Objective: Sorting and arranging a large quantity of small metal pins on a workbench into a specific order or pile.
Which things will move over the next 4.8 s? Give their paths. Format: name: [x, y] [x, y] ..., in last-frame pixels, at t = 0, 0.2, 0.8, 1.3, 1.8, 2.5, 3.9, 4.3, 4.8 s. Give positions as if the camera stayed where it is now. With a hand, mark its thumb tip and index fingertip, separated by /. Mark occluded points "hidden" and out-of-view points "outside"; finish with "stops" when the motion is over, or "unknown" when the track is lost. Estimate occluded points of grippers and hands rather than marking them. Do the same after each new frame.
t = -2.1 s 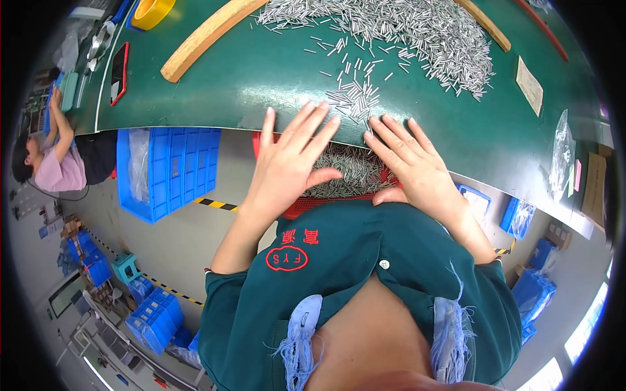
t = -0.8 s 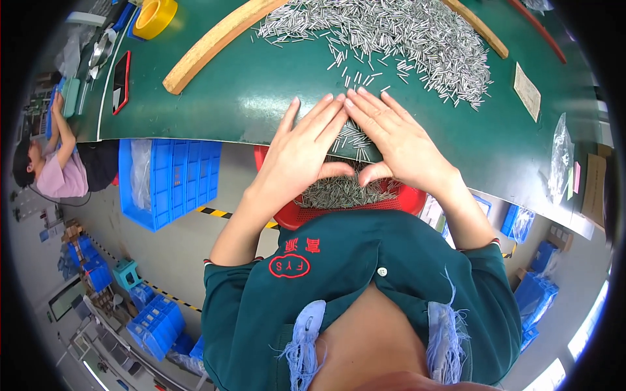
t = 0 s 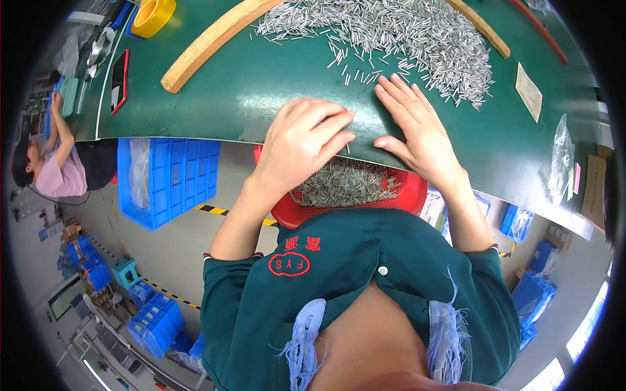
small bunch of metal pins: hidden hidden hidden hidden [359, 82] [352, 109] [351, 110] [355, 119] [360, 128]
left hand: [347, 137]/[349, 114] [341, 109]/[339, 84] [231, 111]/[221, 90] [303, 64]/[295, 44] [366, 134]/[361, 72] [324, 173]/[317, 130] [343, 176]/[343, 127] [352, 176]/[355, 127] [358, 161]/[356, 100]
right hand: [371, 143]/[378, 87] [367, 145]/[375, 86] [368, 149]/[373, 87] [369, 132]/[381, 64] [366, 156]/[372, 75] [385, 200]/[391, 124] [377, 195]/[364, 122] [374, 195]/[361, 117] [382, 178]/[377, 92]

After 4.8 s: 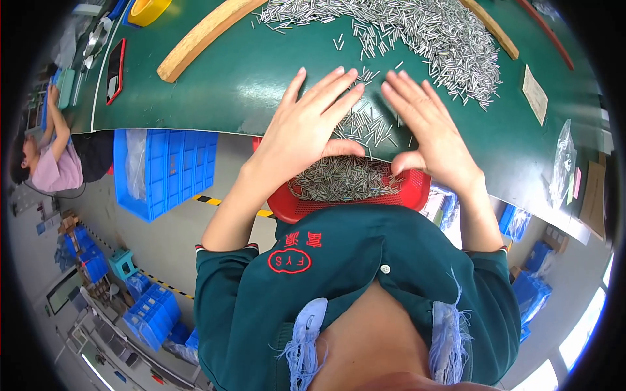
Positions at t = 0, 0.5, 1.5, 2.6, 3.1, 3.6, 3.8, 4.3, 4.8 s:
red plastic basket: [342, 182] [342, 182] [342, 182] [342, 182] [342, 182] [342, 182] [342, 182] [344, 160] [345, 159]
left hand: [361, 157]/[361, 94] [359, 156]/[358, 80] [355, 92]/[344, 33] [363, 98]/[323, 45] [365, 102]/[332, 49] [312, 122]/[309, 106] [268, 150]/[263, 142] [296, 132]/[294, 133] [295, 130]/[293, 131]
right hand: [386, 175]/[384, 87] [370, 163]/[367, 72] [440, 140]/[458, 79] [355, 64]/[335, 37] [379, 122]/[367, 68] [364, 94]/[356, 42] [363, 103]/[357, 45] [362, 102]/[354, 46] [364, 94]/[357, 43]

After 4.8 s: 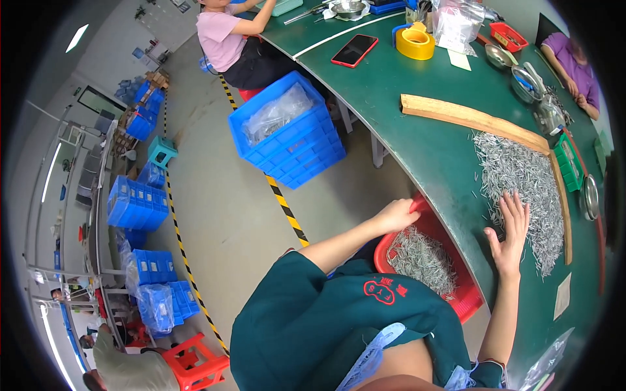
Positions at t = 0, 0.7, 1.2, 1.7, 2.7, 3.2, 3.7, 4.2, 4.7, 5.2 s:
small bunch of metal pins: hidden hidden hidden [497, 213] [494, 213] [496, 223] [486, 223] [486, 223] [485, 228] [483, 231]
left hand: [418, 215]/[413, 214] [405, 222]/[406, 213] [447, 209]/[454, 184] [491, 234]/[500, 199] [465, 235]/[481, 203] [467, 246]/[490, 223] [443, 249]/[466, 212] [441, 254]/[464, 228] [450, 256]/[475, 233] [451, 260]/[476, 231]
right hand: [482, 228]/[501, 197] [475, 239]/[489, 210] [481, 237]/[491, 209] [497, 230]/[505, 204] [458, 261]/[496, 229] [460, 258]/[496, 227] [450, 283]/[493, 247] [451, 284]/[487, 247] [450, 279]/[483, 243] [452, 273]/[487, 235]

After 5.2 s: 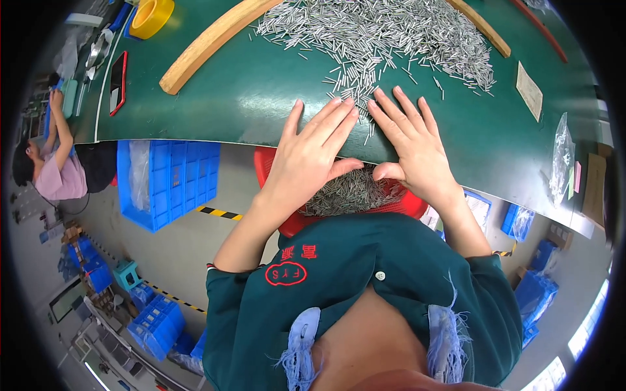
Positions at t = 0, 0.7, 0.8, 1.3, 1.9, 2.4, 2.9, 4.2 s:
small bunch of metal pins: [360, 108] [368, 112] [363, 116] [355, 116] [361, 110] [359, 114] [356, 117] [359, 138]
left hand: [355, 164]/[353, 114] [357, 171]/[358, 114] [357, 163]/[355, 105] [344, 142]/[340, 85] [350, 123]/[354, 75] [342, 135]/[346, 84] [344, 181]/[335, 108] [359, 173]/[355, 99]
right hand: [365, 181]/[372, 104] [365, 174]/[379, 101] [363, 175]/[375, 102] [363, 175]/[375, 102] [357, 144]/[370, 75] [366, 152]/[380, 80] [370, 201]/[379, 121] unknown

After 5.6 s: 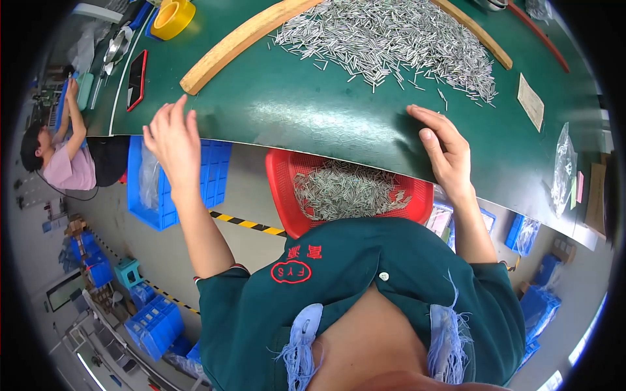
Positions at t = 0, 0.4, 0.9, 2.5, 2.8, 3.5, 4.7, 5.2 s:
small bunch of metal pins: hidden hidden [341, 52] hidden hidden [371, 95] hidden [359, 96]
left hand: [193, 112]/[181, 99] [208, 93]/[193, 75] [359, 81]/[350, 35] unknown

